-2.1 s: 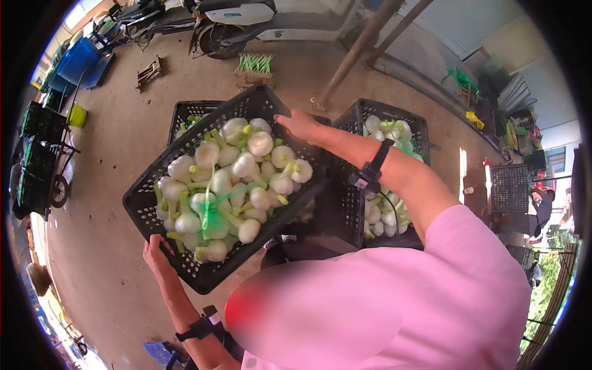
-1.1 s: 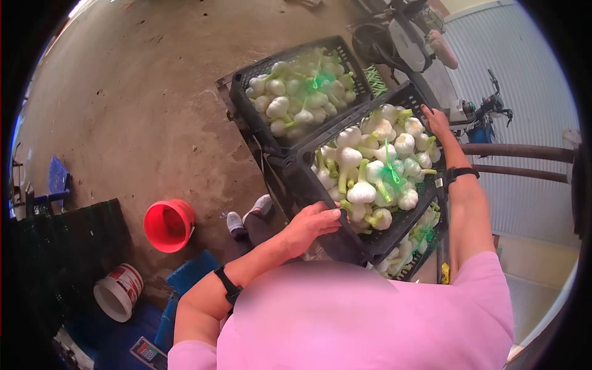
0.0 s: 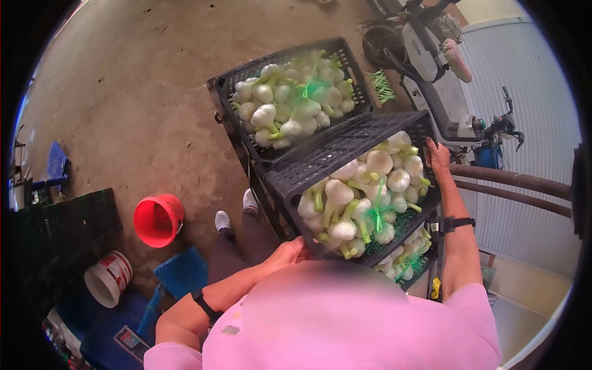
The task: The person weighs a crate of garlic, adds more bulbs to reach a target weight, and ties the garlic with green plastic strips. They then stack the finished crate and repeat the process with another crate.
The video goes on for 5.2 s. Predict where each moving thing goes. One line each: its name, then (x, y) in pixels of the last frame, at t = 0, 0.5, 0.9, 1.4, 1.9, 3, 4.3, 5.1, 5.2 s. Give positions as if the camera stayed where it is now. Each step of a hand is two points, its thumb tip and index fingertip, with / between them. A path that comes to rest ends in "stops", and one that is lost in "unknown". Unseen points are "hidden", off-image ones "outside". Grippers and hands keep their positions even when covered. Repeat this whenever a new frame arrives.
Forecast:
black crate of net-bagged garlic: (359, 190) (356, 199) (365, 125) stops
dark green crate of loose garlic: hidden hidden (257, 369) (257, 369) (257, 369) (257, 369) (253, 369) outside outside
left hand: (314, 267)/(319, 243) (312, 269)/(313, 245) (210, 301)/(204, 297) (303, 340)/(305, 339) (312, 347)/(312, 345) (275, 366)/(278, 363) (277, 369)/(278, 369) outside outside
right hand: (427, 135)/(429, 151) (427, 137)/(432, 144) (368, 176)/(376, 158) (177, 303)/(174, 301) (229, 364)/(229, 361) outside outside outside/(234, 367) outside

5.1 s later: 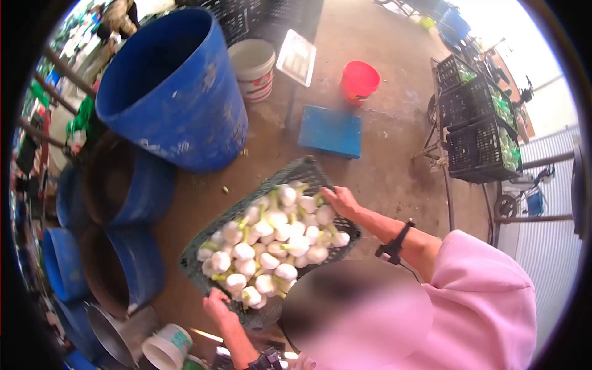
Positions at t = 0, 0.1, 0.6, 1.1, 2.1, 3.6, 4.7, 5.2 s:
dark green crate of loose garlic: (270, 242) (275, 249) (276, 252) (286, 251) (283, 247) stops
handful of garlic bulbs: hidden hidden hidden hidden hidden (33, 236) (87, 157) (111, 246)
left hand: (234, 286)/(235, 290) (214, 292)/(214, 295) (210, 263)/(210, 266) (214, 266)/(214, 269) (210, 313)/(202, 303) (22, 207)/(27, 201) unknown
right hand: (333, 184)/(336, 191) (339, 202)/(343, 211) (368, 221)/(362, 237) (358, 222)/(364, 229) (296, 285)/(297, 283) unknown

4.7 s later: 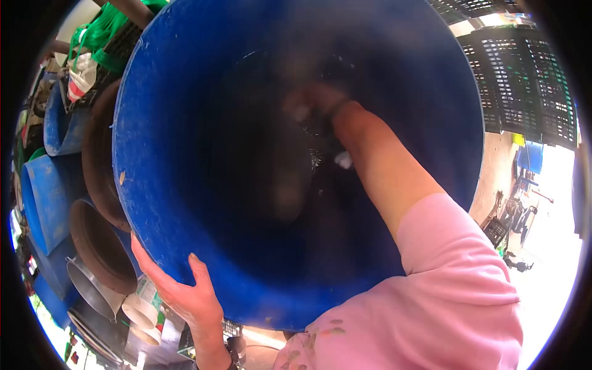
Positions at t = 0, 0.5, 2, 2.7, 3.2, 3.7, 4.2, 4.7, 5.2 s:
dark green crate of loose garlic: (402, 224) (402, 224) (402, 224) (423, 173) (426, 174) (420, 169) stops
handful of garlic bulbs: (298, 109) (270, 210) (492, 167) hidden hidden hidden hidden hidden hidden
left hand: (185, 259)/(134, 236) (184, 260)/(137, 234) (310, 151)/(292, 152) (424, 158)/(417, 158) (385, 158)/(371, 156) (363, 160)/(347, 159) (354, 285)/(348, 285) (337, 325)/(336, 322) (297, 340)/(294, 341)
right hand: (286, 109)/(282, 109) (274, 216)/(263, 215) (506, 168)/(496, 159) (410, 194)/(409, 195) (409, 199)/(411, 191) (412, 207)/(411, 207) (403, 191)/(401, 188) (340, 315)/(327, 308) (297, 336)/(284, 340)

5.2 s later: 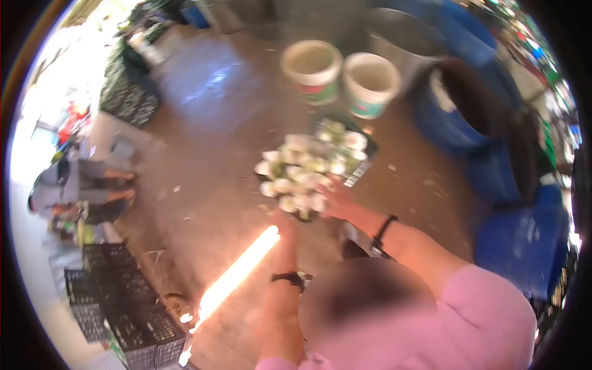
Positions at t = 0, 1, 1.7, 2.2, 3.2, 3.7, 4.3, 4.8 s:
small handful of garlic bulbs: hidden (320, 202) (402, 316) outside (461, 365) (468, 354) hidden hidden
single garlic bulb: hidden (278, 214) (361, 283) (436, 340) (470, 337) (450, 346) (458, 352) (454, 348)
left hand: (292, 213)/(286, 207) (283, 212)/(279, 207) (368, 271)/(371, 275) (444, 337)/(442, 337) (473, 337)/(472, 335) (454, 343)/(453, 341) (460, 351)/(459, 350) (456, 347)/(456, 346)
right hand: (325, 215)/(321, 185) (319, 216)/(320, 195) (407, 323)/(394, 314) outside (465, 366)/(461, 364) (467, 353)/(468, 354) (467, 366)/(466, 366) (455, 360)/(454, 361)

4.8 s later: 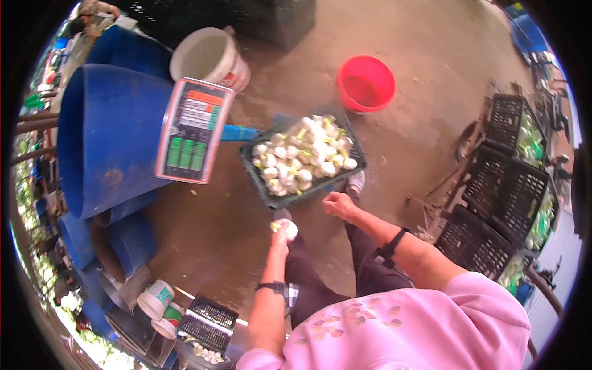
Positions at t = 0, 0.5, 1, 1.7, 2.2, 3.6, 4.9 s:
single garlic bulb: (288, 229) (284, 193) hidden hidden hidden hidden hidden
left hand: (287, 221)/(286, 219) (298, 200)/(283, 195) (297, 264)/(282, 261) (289, 264)/(276, 261) (290, 266)/(281, 264) (290, 266)/(283, 266) (295, 257)/(286, 257)
right hand: (324, 203)/(326, 206) (353, 206)/(353, 207) (294, 181)/(292, 177) (284, 176)/(278, 168) (286, 187)/(286, 175) (289, 170)/(287, 159) (325, 157)/(320, 147)

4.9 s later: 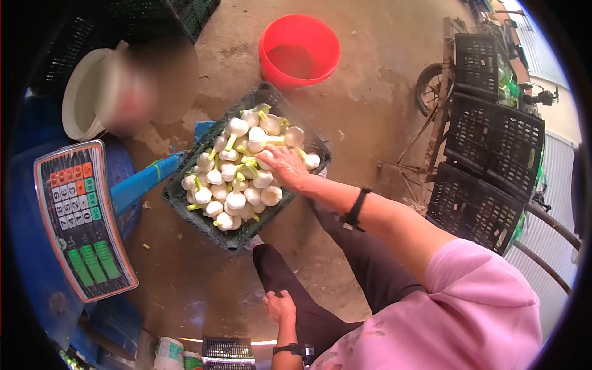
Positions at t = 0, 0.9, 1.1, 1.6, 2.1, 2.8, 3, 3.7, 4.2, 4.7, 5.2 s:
left hand: (283, 293)/(273, 295) (280, 295)/(271, 297) (281, 296)/(273, 297) (284, 294)/(275, 296) (286, 290)/(276, 292) (313, 245)/(302, 237) (314, 232)/(307, 225) (288, 49)/(292, 48) (287, 58)/(292, 55) (296, 62)/(292, 63) (236, 131)/(249, 129)
right hand: (273, 166)/(263, 155) (257, 174)/(259, 153) (244, 162)/(249, 134) (276, 130)/(281, 112) (224, 170)/(218, 143) (301, 59)/(300, 55) (295, 52)/(296, 49) (321, 54)/(309, 58) (313, 54)/(315, 49) (310, 44)/(308, 44) (312, 43)/(308, 39)

